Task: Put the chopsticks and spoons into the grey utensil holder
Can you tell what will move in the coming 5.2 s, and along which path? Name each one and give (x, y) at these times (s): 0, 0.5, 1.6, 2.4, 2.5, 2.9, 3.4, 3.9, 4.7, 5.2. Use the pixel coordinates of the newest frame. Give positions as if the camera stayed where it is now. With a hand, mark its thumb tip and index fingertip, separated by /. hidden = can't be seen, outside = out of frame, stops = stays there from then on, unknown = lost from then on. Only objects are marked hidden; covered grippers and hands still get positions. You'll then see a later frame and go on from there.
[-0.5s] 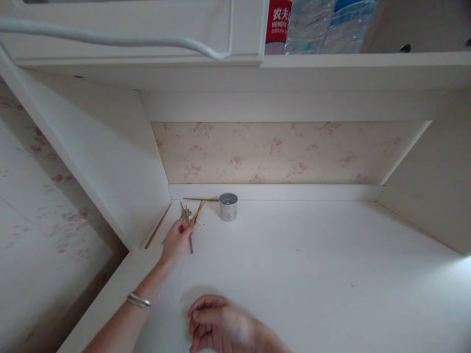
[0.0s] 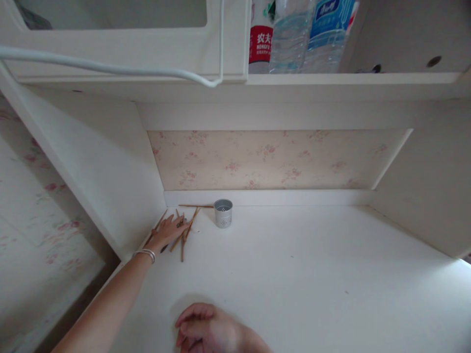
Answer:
grey utensil holder: (223, 213) (223, 213) (223, 213) (223, 213) (223, 213) (223, 213) (223, 213) (223, 213) (241, 231) (262, 271)
bunch of chopsticks and spoons: (183, 233) (187, 232) (186, 273) (180, 289) stops
brown wooden chopstick: (197, 206) (197, 206) (197, 206) (207, 225) (206, 220) (183, 236) (173, 262) (175, 257) stops
left hand: (190, 223)/(184, 218) (192, 222)/(183, 219) (203, 279)/(202, 263) (207, 230)/(204, 226) (205, 227)/(202, 223) (179, 239)/(179, 243) (170, 270)/(172, 267) (173, 268)/(175, 266) (167, 273)/(170, 272) (164, 270)/(164, 265)
right hand: (183, 334)/(179, 324) (182, 337)/(179, 329) (178, 341)/(178, 336) (182, 341)/(179, 338) (183, 340)/(179, 338) (183, 339)/(180, 336) (186, 339)/(182, 331) (224, 252)/(224, 247) (247, 232)/(246, 230) (273, 287)/(269, 279)

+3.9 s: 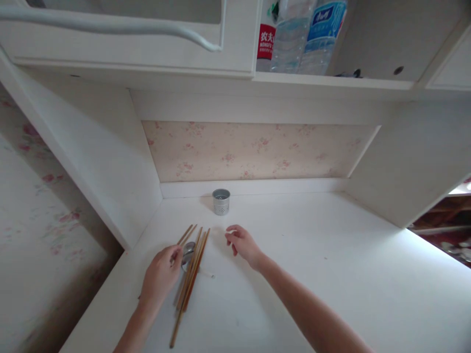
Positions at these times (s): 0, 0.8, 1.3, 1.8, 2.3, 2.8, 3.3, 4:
grey utensil holder: (221, 202) (240, 216) (260, 247) (261, 248) (262, 249) (259, 247) (260, 248) (257, 256)
bunch of chopsticks and spoons: (188, 270) (188, 270) (188, 270) (203, 276) (226, 271) (230, 269) (245, 266) (245, 266)
light wooden chopstick: hidden hidden hidden hidden hidden hidden (217, 240) (245, 218)
left hand: (180, 252)/(181, 250) (174, 257)/(175, 257) (170, 255)/(168, 252) (197, 258)/(199, 257) (218, 273)/(214, 277) (219, 267)/(216, 264) (219, 245)/(220, 249) (252, 221)/(250, 218)
right hand: (226, 235)/(225, 231) (246, 216)/(245, 215) (271, 257)/(267, 252) (280, 252)/(278, 244) (271, 258)/(275, 238) (263, 264)/(266, 241) (261, 267)/(264, 242) (258, 276)/(259, 248)

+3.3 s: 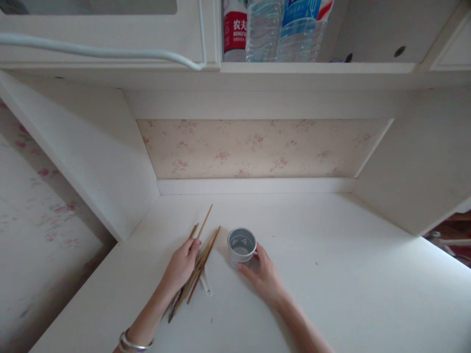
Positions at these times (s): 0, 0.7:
light wooden chopstick: (199, 236) (224, 215)
left hand: (199, 241)/(202, 245) (228, 218)/(230, 215)
right hand: (241, 266)/(247, 241) (236, 275)/(239, 247)

